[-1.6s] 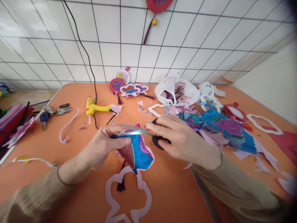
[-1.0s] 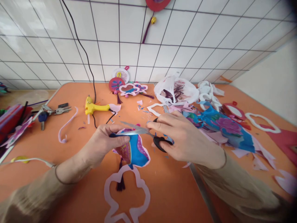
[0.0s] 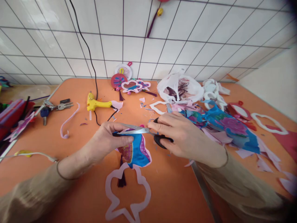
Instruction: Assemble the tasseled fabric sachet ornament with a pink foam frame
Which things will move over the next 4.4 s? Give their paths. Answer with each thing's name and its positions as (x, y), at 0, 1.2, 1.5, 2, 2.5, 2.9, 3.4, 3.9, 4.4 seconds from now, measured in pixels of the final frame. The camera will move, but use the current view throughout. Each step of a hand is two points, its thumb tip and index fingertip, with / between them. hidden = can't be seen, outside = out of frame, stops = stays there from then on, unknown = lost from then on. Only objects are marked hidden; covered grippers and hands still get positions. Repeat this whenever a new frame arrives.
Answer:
blue fabric sachet ornament with purple tassel: (135, 149) (135, 152) (133, 152) (133, 156) stops
left hand: (137, 139)/(138, 138) (136, 141)/(137, 138) (135, 139)/(136, 134) (135, 142)/(136, 139) (136, 143)/(135, 140) (135, 144)/(134, 141) (135, 144)/(130, 143) (135, 144)/(129, 143) (138, 145)/(132, 142)
right hand: (161, 133)/(147, 129) (163, 128)/(150, 127) (163, 133)/(149, 128) (162, 134)/(147, 131) (160, 134)/(148, 130) (162, 133)/(149, 129) (163, 130)/(149, 128) (163, 126)/(149, 127) (162, 126)/(149, 128)

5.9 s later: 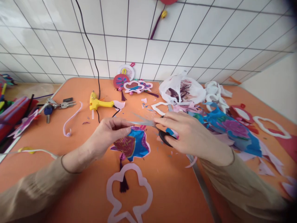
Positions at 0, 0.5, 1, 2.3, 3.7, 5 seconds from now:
blue fabric sachet ornament with purple tassel: (131, 142) (127, 141) (125, 139) (125, 139) (126, 131) (118, 122)
black-handled scissors: (155, 125) (155, 120) hidden hidden hidden (164, 150)
pink flower-shaped foam frame: (129, 192) (129, 192) (129, 192) (129, 192) (129, 192) (130, 210)
left hand: (136, 130)/(135, 127) (127, 121)/(128, 121) (122, 117)/(120, 119) unknown

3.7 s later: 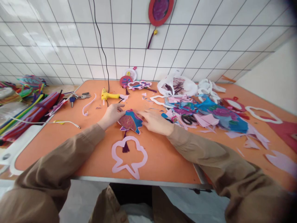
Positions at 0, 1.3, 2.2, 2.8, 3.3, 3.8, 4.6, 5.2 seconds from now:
blue fabric sachet ornament with purple tassel: (130, 122) (123, 109) (133, 119) (135, 126) (134, 124) (137, 125) stops
pink flower-shaped foam frame: (129, 155) (131, 163) (137, 123) (136, 129) (135, 125) (140, 125) stops
left hand: (125, 112)/(126, 108) (120, 99)/(120, 101) (133, 110)/(132, 113) (141, 116)/(137, 121) (136, 114)/(133, 120) (138, 115)/(137, 121) (139, 118)/(136, 121) (136, 116)/(132, 123)
right hand: (143, 122)/(136, 114) (131, 144)/(134, 143) (142, 109)/(144, 112) (138, 113)/(140, 115) (138, 114)/(141, 112) (140, 110)/(144, 114) (139, 114)/(142, 116) (138, 113)/(141, 116)

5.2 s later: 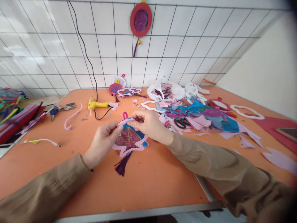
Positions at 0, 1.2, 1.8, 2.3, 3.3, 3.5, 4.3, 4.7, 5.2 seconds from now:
blue fabric sachet ornament with purple tassel: (130, 136) (124, 133) (122, 132) (122, 135) (100, 110) (100, 111) (124, 139) (123, 140) (121, 146)
black-handled scissors: hidden hidden hidden hidden hidden hidden (150, 122) (146, 122) (147, 134)
pink flower-shaped foam frame: (130, 137) (123, 134) (122, 132) (121, 135) (129, 135) (123, 152) (118, 171) stops
left hand: (125, 126)/(122, 134) (116, 118)/(114, 130) (114, 117)/(112, 128) (111, 113)/(123, 128) (93, 103)/(98, 110) (89, 101)/(95, 109) (126, 132)/(127, 139) (127, 133)/(127, 143) (125, 139)/(122, 149)
right hand: (127, 122)/(131, 125) (129, 122)/(136, 126) (128, 124)/(137, 126) (128, 129)/(130, 128) (134, 131)/(131, 131) (129, 136)/(129, 137) (156, 130)/(151, 126) (153, 139)/(142, 126) (153, 150)/(146, 141)

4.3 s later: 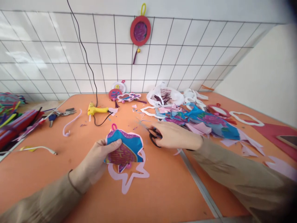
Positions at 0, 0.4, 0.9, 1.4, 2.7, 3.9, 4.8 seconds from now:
blue fabric sachet ornament with purple tassel: (123, 148) (122, 149) (120, 155) (121, 158) stops
black-handled scissors: (149, 129) (146, 131) (148, 143) (147, 151) stops
left hand: (126, 141)/(126, 148) (127, 141)/(126, 152) (124, 148)/(122, 158) (125, 151)/(121, 160) stops
right hand: (156, 138)/(151, 133) (153, 148)/(142, 133) (154, 160)/(146, 150) (154, 172)/(150, 160) (150, 172)/(155, 159) (151, 174)/(153, 160) (153, 172)/(153, 160)

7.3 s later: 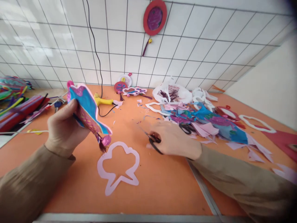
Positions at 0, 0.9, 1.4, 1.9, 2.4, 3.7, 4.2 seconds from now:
blue fabric sachet ornament with purple tassel: (87, 111) (125, 142) (127, 137) (130, 133) (131, 134) (133, 132) (134, 132)
black-handled scissors: (149, 137) (152, 122) hidden hidden hidden hidden hidden
left hand: (81, 97)/(81, 104) (126, 132)/(125, 138) (112, 116)/(120, 134) (124, 131)/(123, 136) (124, 130)/(122, 139) (128, 134)/(124, 140) (112, 118)/(122, 139)
right hand: (150, 142)/(154, 139) (156, 128)/(150, 123) (136, 127)/(143, 132) (140, 124)/(147, 131) stops

